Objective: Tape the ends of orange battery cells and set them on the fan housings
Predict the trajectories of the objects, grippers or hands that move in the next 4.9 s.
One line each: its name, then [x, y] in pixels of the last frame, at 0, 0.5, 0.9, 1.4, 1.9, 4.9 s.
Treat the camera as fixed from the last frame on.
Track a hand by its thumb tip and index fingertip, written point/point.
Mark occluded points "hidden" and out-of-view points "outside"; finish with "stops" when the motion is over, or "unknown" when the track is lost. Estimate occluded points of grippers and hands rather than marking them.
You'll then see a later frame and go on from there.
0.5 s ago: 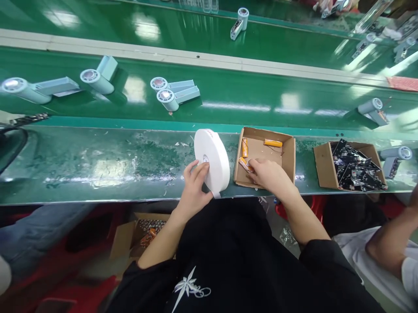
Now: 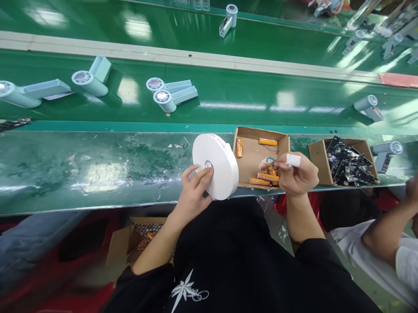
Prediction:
white tape roll: [215, 166] [227, 172] [230, 173] [220, 163] [223, 154] [177, 168]
orange battery cell: [270, 165] [283, 181] [274, 178] [266, 167] [282, 156] [252, 89]
light blue fan housing: [174, 98] [174, 98] [174, 98] [174, 98] [174, 98] [235, 108]
left hand: [207, 187]/[213, 170] [212, 189]/[228, 177] [214, 188]/[233, 183] [206, 181]/[227, 178] [212, 175]/[233, 167] [238, 106]/[237, 106]
right hand: [279, 164]/[273, 158] [310, 176]/[271, 165] [278, 153]/[273, 154] [258, 180]/[258, 152] [269, 161]/[275, 140] [252, 104]/[253, 94]

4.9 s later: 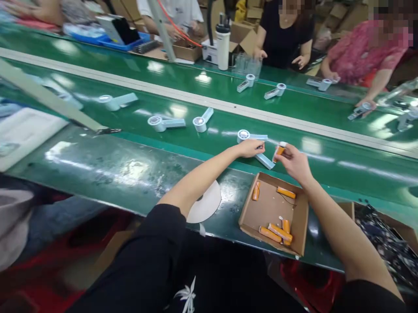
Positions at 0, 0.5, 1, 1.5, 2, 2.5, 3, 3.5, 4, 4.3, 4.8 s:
white tape roll: [204, 202] [204, 202] [204, 202] [194, 201] [193, 187] [203, 198] [220, 204] [227, 206] [227, 195] [225, 196] [227, 217]
orange battery cell: [280, 151] [266, 159] [275, 167] [294, 185] stops
orange battery cell: [286, 192] [286, 192] [286, 192] [286, 192] [286, 192] [281, 191] [289, 205] [263, 221] [275, 212] [275, 210] [284, 220]
light blue fan housing: [261, 156] [267, 154] [275, 150] [289, 176] stops
right hand: [276, 157]/[279, 148] [267, 164]/[270, 160] [276, 156]/[280, 160] [270, 182]/[266, 182] [217, 281]/[228, 289] [283, 193]/[280, 189] [289, 212]/[301, 206] [258, 229]/[268, 224] [270, 217]/[277, 202] [266, 216]/[271, 198] [290, 220]/[294, 198]

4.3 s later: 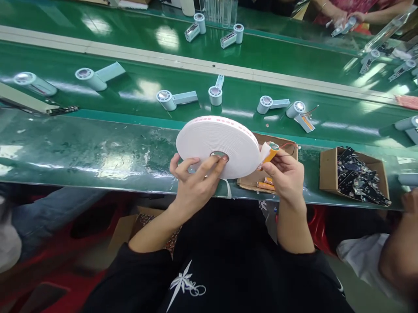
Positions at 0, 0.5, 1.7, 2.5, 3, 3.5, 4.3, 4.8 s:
white tape roll: [218, 147] [223, 168] [199, 165] [199, 165] [199, 165] [197, 164] [216, 163] [227, 169]
orange battery cell: [269, 154] [278, 161] [337, 142] [281, 119] [280, 122] [323, 118] stops
orange battery cell: [275, 183] [275, 183] [275, 183] [275, 183] [275, 183] [275, 183] [272, 183] [281, 161]
light blue fan housing: [272, 104] [272, 104] [281, 113] [281, 114] [278, 117] [313, 113] stops
left hand: [213, 174]/[229, 161] [237, 194]/[238, 178] [267, 115]/[268, 121] [278, 112]/[277, 114] [250, 136]/[254, 126] [199, 195]/[198, 170] [222, 191]/[217, 167] [220, 193]/[225, 172]
right hand: [261, 164]/[264, 150] [284, 161]/[286, 144] [327, 143]/[344, 134] [274, 124]/[276, 120] [278, 125]/[279, 123] [273, 132]/[271, 130] [268, 185]/[261, 182] [281, 166]/[287, 157]

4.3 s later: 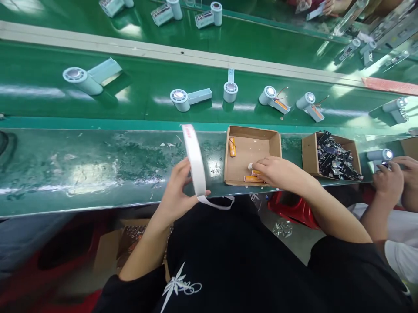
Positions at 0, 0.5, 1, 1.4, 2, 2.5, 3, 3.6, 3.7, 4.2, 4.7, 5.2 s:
white tape roll: [195, 162] [209, 167] [217, 168] [211, 156] [222, 156] [175, 166] [170, 160] [170, 160] [170, 160] [170, 160] [170, 160] [170, 156]
orange battery cell: [259, 173] [265, 151] [257, 155] [254, 164] [273, 152] [299, 158] [316, 161] [284, 118] [281, 119] [284, 113] [287, 107] [308, 107]
light blue fan housing: [231, 87] [231, 87] [231, 87] [231, 87] [231, 87] [231, 87] [259, 106] [275, 117] [274, 118] [278, 115] [284, 98] [294, 98]
left hand: [208, 189]/[198, 165] [207, 191]/[208, 169] [204, 190]/[218, 171] [198, 179]/[216, 162] [229, 184]/[229, 164] [187, 172]/[186, 152] unknown
right hand: [254, 176]/[248, 174] [265, 156]/[269, 146] [255, 169]/[265, 168] [250, 175]/[255, 153] [290, 149]/[287, 140] [302, 157]/[316, 152] [314, 157]/[335, 154] [281, 119]/[286, 113] [279, 121]/[281, 117] [274, 120]/[276, 117] [284, 100]/[293, 95] [232, 179]/[230, 173]

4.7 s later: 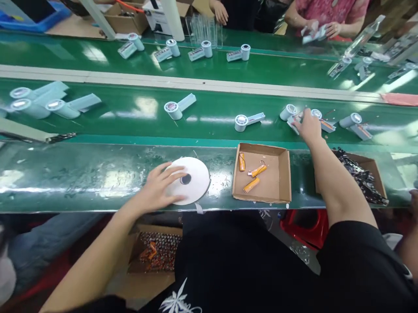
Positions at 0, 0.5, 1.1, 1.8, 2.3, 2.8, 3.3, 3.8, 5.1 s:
white tape roll: [187, 180] [187, 169] [201, 169] [222, 177] [220, 173] [221, 176] [180, 179] stops
orange battery cell: [296, 125] [317, 126] [317, 126] [317, 126] [317, 126] [317, 126] [317, 126] [317, 126] hidden
orange battery cell: [251, 184] [251, 184] [248, 186] [268, 175] [258, 184] [274, 179] [306, 169] [310, 165] hidden
light blue fan housing: [292, 117] [302, 118] [314, 119] [314, 119] [314, 119] [314, 119] [314, 119] [314, 119] hidden
light blue fan housing: [248, 121] [248, 121] [248, 121] [248, 121] [248, 121] [248, 121] [248, 121] [284, 119] [274, 119]
left hand: [183, 188]/[186, 175] [195, 197]/[192, 175] [216, 196]/[205, 174] [212, 200]/[223, 181] [208, 194]/[224, 181] [232, 201]/[225, 180] [197, 197]/[189, 177] [283, 129]/[281, 125] unknown
right hand: [292, 120]/[301, 115] [238, 194]/[237, 188] [245, 195]/[243, 192] [267, 184]/[276, 182] [251, 190]/[254, 174] [265, 182]/[272, 167] [309, 171]/[324, 159] [309, 170]/[326, 164] [281, 134]/[284, 127]

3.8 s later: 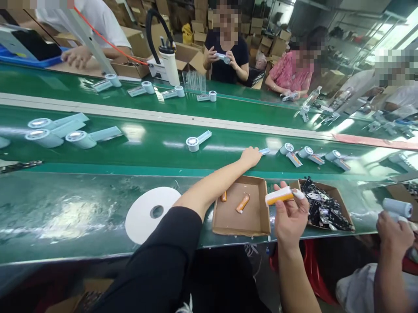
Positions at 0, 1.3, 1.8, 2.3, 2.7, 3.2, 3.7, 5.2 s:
white tape roll: [153, 214] [153, 214] [160, 211] [179, 205] [141, 197] [184, 203] [200, 223] [196, 202]
orange battery cell: [280, 197] hidden hidden [253, 167] stops
orange battery cell: [242, 203] [242, 203] [242, 203] [242, 203] [242, 203] [242, 199] [237, 223] [245, 194]
light blue fan housing: [260, 153] [249, 154] [229, 166] stops
right hand: [280, 200]/[293, 194] [259, 165]/[261, 159] unknown

